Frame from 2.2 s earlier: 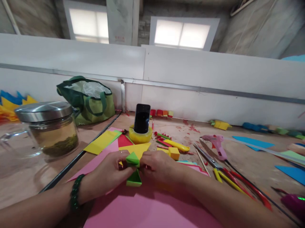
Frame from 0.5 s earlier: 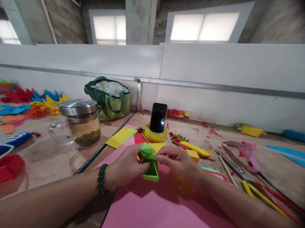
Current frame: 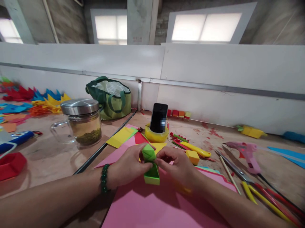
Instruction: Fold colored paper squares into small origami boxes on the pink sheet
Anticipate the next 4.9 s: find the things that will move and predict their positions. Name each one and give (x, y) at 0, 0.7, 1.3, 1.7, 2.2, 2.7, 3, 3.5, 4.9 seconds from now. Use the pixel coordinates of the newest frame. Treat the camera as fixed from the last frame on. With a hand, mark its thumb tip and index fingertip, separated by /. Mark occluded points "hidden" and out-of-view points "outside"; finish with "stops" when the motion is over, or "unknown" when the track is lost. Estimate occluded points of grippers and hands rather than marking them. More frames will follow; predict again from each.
green origami paper box: (151, 166) (155, 167) (153, 163) (149, 155) (149, 154) (150, 169) (150, 172) (149, 168) (155, 161)
left hand: (150, 165)/(154, 157) (151, 164)/(156, 155) (146, 168)/(150, 168) (152, 156)/(154, 158) (149, 155)/(152, 153) (148, 171)/(145, 170) (147, 172)/(146, 172) (145, 169)/(145, 169) (148, 163)/(147, 166)
right hand: (156, 159)/(156, 163) (161, 165)/(158, 166) (161, 164)/(155, 162) (166, 144)/(163, 145) (156, 154)/(157, 156) (153, 160)/(154, 165) (153, 162)/(153, 166) (156, 149)/(155, 149) (162, 163)/(164, 166)

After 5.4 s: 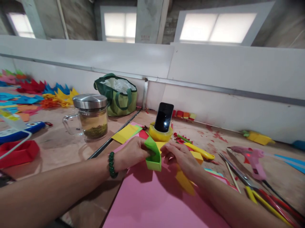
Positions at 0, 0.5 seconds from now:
right hand: (164, 144)/(162, 152) (159, 152)/(158, 157)

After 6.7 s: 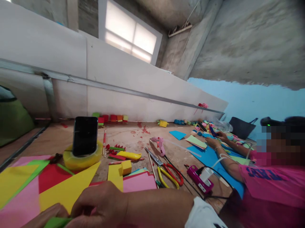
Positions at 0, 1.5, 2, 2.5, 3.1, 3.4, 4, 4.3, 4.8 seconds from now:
green origami paper box: (57, 223) (56, 222) (84, 186) (76, 203) (72, 208) (73, 209) (67, 217) (71, 216) (70, 223)
right hand: outside/(71, 222) outside/(73, 217) (85, 184)/(84, 187) (83, 195)/(79, 199) (81, 200)/(81, 204) (79, 202)/(78, 205) (68, 207)/(78, 210) (81, 182)/(83, 181) (77, 205)/(69, 214)

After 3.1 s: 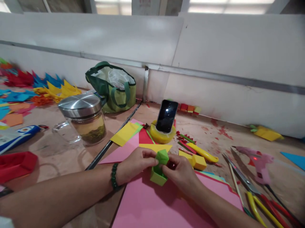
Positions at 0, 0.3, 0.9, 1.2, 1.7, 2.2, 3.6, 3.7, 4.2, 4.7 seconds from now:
green origami paper box: (160, 168) (159, 169) (158, 172) (159, 172) (158, 176) (159, 178) (163, 171) (163, 172) (161, 170) (162, 169)
left hand: (158, 164)/(160, 164) (156, 167)/(158, 167) (151, 168)/(151, 170) (151, 169)/(151, 171) (154, 170)/(157, 169) (153, 173)/(160, 164) (154, 180)/(169, 156) (154, 180)/(169, 157) (155, 178)/(170, 158) (156, 178)/(170, 157)
right hand: (163, 166)/(163, 169) (161, 167)/(161, 169) (158, 166)/(163, 172) (170, 154)/(170, 154) (164, 169)/(160, 171) (156, 167)/(160, 167) (167, 168)/(162, 168) (167, 168)/(162, 171) (167, 163)/(169, 173) (167, 168)/(171, 177)

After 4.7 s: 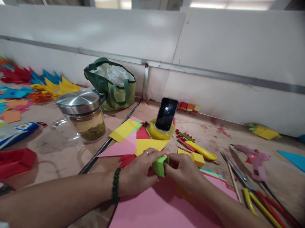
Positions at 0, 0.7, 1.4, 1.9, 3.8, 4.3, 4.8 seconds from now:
green origami paper box: (161, 166) (160, 162) (161, 166) (158, 162) (154, 174) (157, 174) (161, 176)
left hand: (155, 175)/(169, 154) (159, 173)/(167, 155) (159, 178)/(165, 153) (157, 172)/(163, 156) (157, 182)/(161, 153) (159, 184)/(161, 157) (160, 184)/(166, 159)
right hand: (166, 165)/(170, 173) (172, 152)/(178, 169) (162, 169)/(168, 176) (165, 168)/(169, 174) (158, 187)/(162, 193) (159, 197)/(161, 189) (157, 197)/(160, 189)

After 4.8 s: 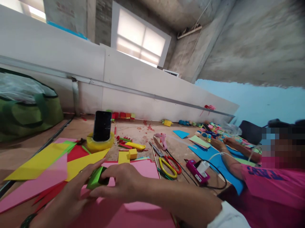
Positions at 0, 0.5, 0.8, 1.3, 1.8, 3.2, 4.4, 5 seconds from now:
green origami paper box: (97, 178) (96, 180) (97, 173) (99, 177) (102, 186) (109, 181) (141, 144) (147, 146)
left hand: (99, 187)/(103, 162) (99, 184)/(103, 161) (100, 183)/(102, 156) (98, 192)/(106, 160) (93, 204)/(111, 165) (100, 189)/(108, 164) (100, 183)/(106, 167) (101, 180)/(110, 167)
right hand: (92, 195)/(97, 189) (90, 195)/(99, 190) (97, 181)/(106, 189) (98, 186)/(98, 192) (105, 194)/(109, 198) (113, 191)/(112, 195) (144, 149)/(142, 150) (148, 148)/(146, 149)

